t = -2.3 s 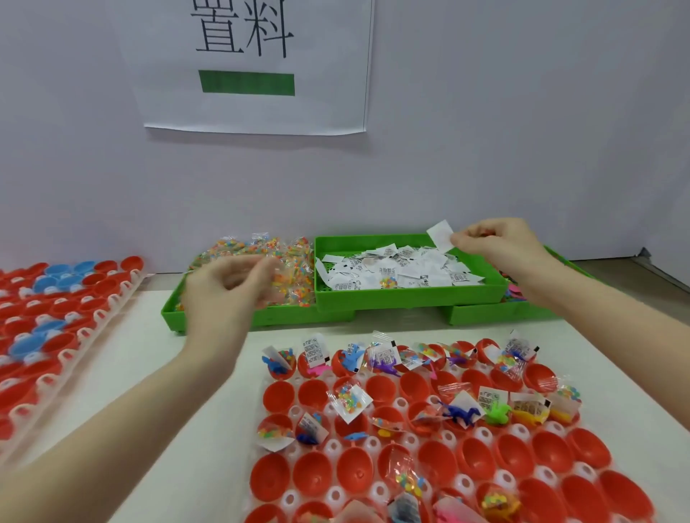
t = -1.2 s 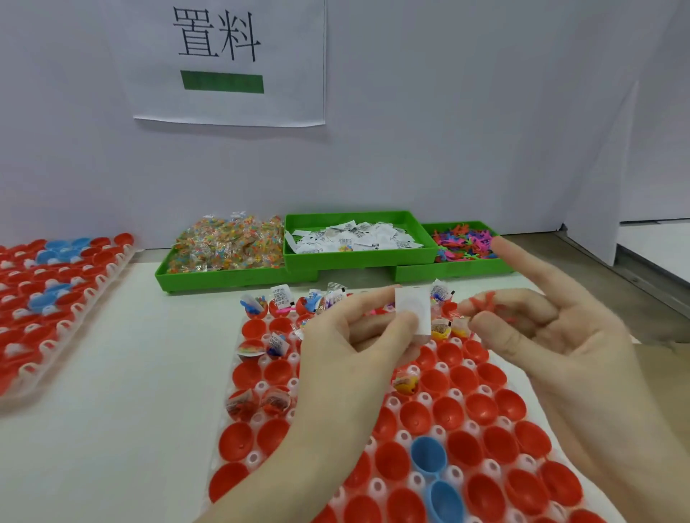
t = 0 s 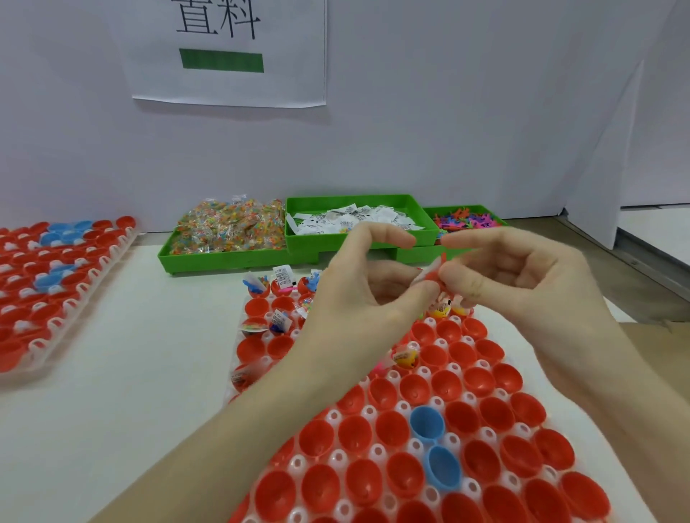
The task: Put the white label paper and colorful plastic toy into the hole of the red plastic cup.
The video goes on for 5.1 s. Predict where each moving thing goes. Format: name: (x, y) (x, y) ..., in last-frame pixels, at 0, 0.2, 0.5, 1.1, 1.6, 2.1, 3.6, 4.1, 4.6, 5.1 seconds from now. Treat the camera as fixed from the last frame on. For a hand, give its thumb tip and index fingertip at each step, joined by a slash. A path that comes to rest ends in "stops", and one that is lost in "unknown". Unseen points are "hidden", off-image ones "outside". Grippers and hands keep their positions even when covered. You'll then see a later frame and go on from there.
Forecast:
white label paper: (428, 272) (439, 282) (450, 290) (439, 341) (438, 348) hidden hidden hidden hidden hidden
red plastic toy: (438, 273) (452, 290) (452, 303) (433, 350) (429, 355) hidden hidden hidden hidden hidden
small clear candy packet: hidden hidden hidden hidden hidden hidden hidden hidden (229, 224) (271, 212)
left hand: (444, 285)/(428, 242) (449, 286)/(442, 247) (447, 286)/(456, 291) (441, 324)/(434, 330) (424, 330)/(430, 318) (442, 337)/(433, 323) (201, 211)/(204, 209) (192, 203)/(205, 203) (217, 197)/(224, 205) (265, 202)/(271, 191)
right hand: (445, 275)/(433, 237) (439, 284)/(418, 271) (446, 307)/(445, 298) (435, 351)/(423, 331) (420, 354)/(425, 350) (427, 341)/(414, 325) (467, 198)/(463, 205) (396, 200)/(398, 206) (373, 225)/(386, 222) (370, 176)/(369, 180)

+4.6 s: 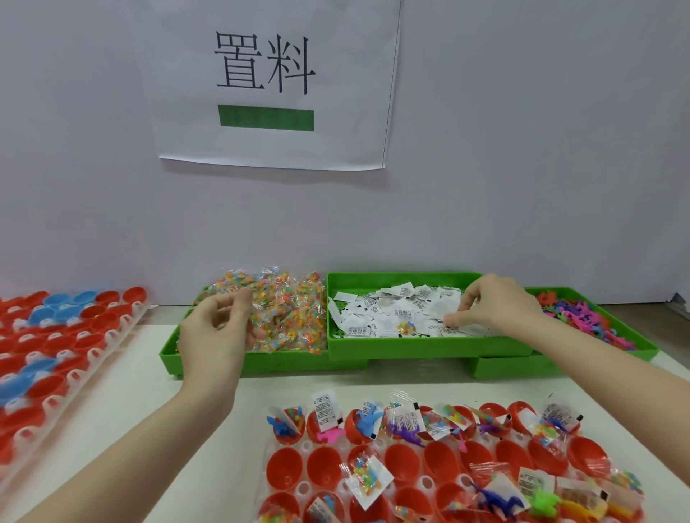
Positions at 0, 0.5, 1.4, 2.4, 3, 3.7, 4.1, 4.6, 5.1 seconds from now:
white label paper: hidden (458, 259) hidden outside outside outside outside stops
small clear candy packet: (254, 320) (316, 318) hidden hidden hidden hidden hidden hidden hidden
left hand: (242, 284)/(250, 294) (307, 302)/(318, 289) outside outside/(667, 464) (337, 487)/(378, 484) (223, 361)/(236, 350) (243, 324)/(222, 332) (248, 320)/(240, 330) (203, 301)/(208, 285)
right hand: (438, 316)/(459, 316) (454, 268)/(452, 273) unknown

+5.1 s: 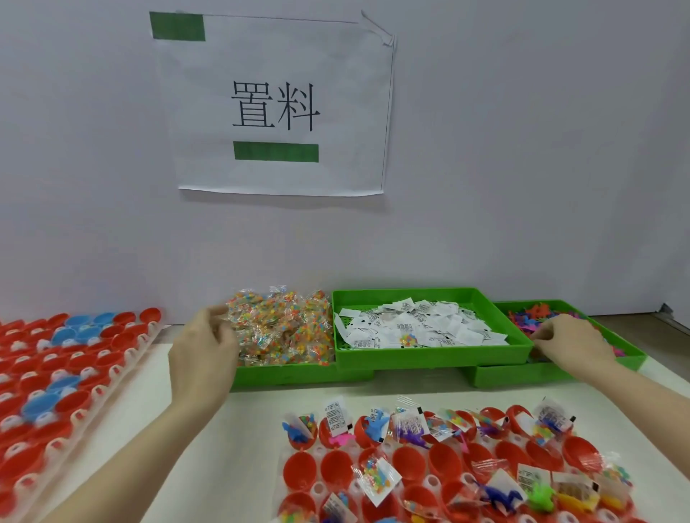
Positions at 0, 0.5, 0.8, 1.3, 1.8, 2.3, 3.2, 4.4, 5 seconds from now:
white label paper: hidden hidden hidden hidden (446, 316) (413, 352) outside outside outside
green plastic toy: hidden hidden hidden hidden hidden (494, 356) outside outside outside
small clear candy packet: hidden (243, 342) (261, 341) (299, 339) (379, 359) hidden hidden hidden hidden
left hand: (219, 318)/(223, 303) (241, 326)/(237, 310) (267, 320)/(277, 313) (304, 310)/(321, 304) (379, 342)/(382, 338) (407, 344)/(429, 339) (633, 459)/outside (580, 448)/(588, 455) (416, 403)/(427, 412)
right hand: (534, 341)/(530, 341) (529, 280)/(512, 275) (476, 289)/(485, 303) (462, 340)/(469, 335) (451, 316)/(448, 325) (409, 341)/(409, 345) outside/(678, 411) outside outside

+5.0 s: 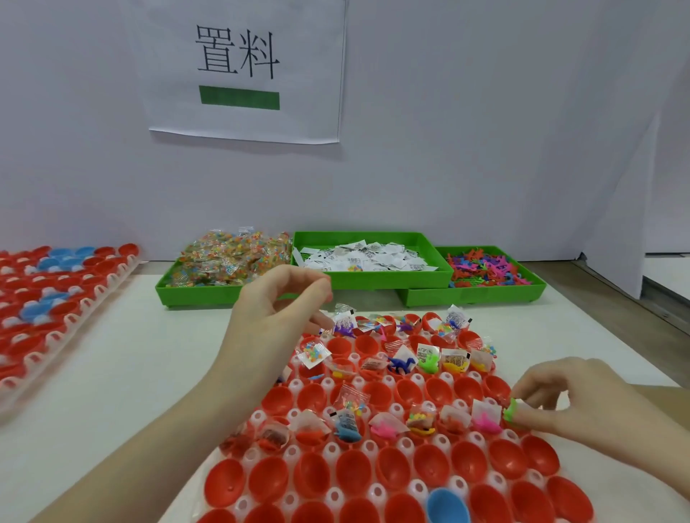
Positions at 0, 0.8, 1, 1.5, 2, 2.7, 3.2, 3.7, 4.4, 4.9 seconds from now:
green plastic toy: (512, 413) hidden hidden hidden hidden hidden hidden hidden (518, 427) (518, 427)
white label paper: hidden hidden hidden hidden hidden (399, 267) (377, 242) (363, 343) outside outside
orange-red plastic toy: hidden hidden hidden hidden hidden hidden hidden (471, 324) (300, 457) (257, 496)
small clear candy packet: hidden hidden hidden hidden hidden (217, 236) (308, 235) hidden hidden hidden
left hand: (327, 277)/(333, 281) (257, 261)/(235, 274) (253, 256)/(237, 269) (227, 257)/(223, 262) (205, 238)/(208, 243) (215, 223)/(213, 224) (306, 223)/(315, 219) (411, 348)/(403, 292) outside/(301, 519) unknown
right hand: (503, 417)/(508, 412) (470, 296)/(478, 293) (453, 262)/(463, 252) (462, 272)/(469, 258) (449, 237)/(428, 234) (384, 262)/(388, 263) (372, 227)/(377, 237) (374, 363)/(372, 343) (274, 491)/(216, 412) unknown

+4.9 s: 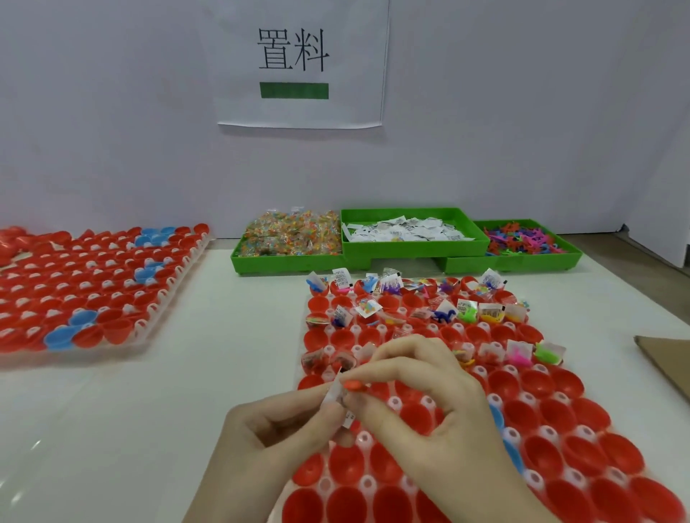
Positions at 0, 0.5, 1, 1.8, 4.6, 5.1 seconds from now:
white label paper: (344, 380) (330, 369) (331, 308) (313, 402) (303, 413) hidden
orange-red plastic toy: (362, 359) (340, 368) (327, 320) (317, 413) (307, 418) hidden

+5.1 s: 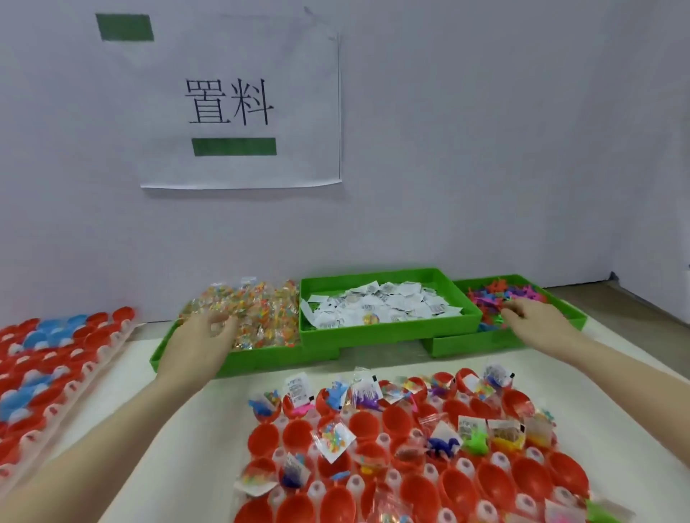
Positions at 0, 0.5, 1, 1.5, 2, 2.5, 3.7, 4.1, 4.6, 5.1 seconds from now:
white label paper: hidden hidden hidden hidden hidden (408, 293) (409, 295) (387, 282) (371, 385) (376, 509)
orange-red plastic toy: hidden hidden hidden (437, 277) (409, 312) (420, 299) (424, 308) (402, 308) (397, 423) outside
small clear candy packet: hidden hidden hidden hidden (262, 310) (285, 325) (292, 333) (321, 338) (361, 417) outside
left hand: (237, 311)/(231, 314) (254, 310)/(238, 322) (244, 323)/(238, 320) (212, 309)/(230, 288) (254, 297)/(254, 286) (280, 303)/(283, 296) (289, 307)/(294, 300) (321, 305)/(327, 306) (380, 375)/(389, 375) (379, 500)/(390, 471)
right hand: (499, 307)/(498, 303) (504, 310)/(501, 312) (519, 299)/(520, 310) (441, 270)/(435, 284) (395, 307)/(400, 306) (411, 286)/(407, 295) (405, 293)/(415, 297) (385, 291)/(389, 290) (362, 402)/(372, 398) outside/(382, 494)

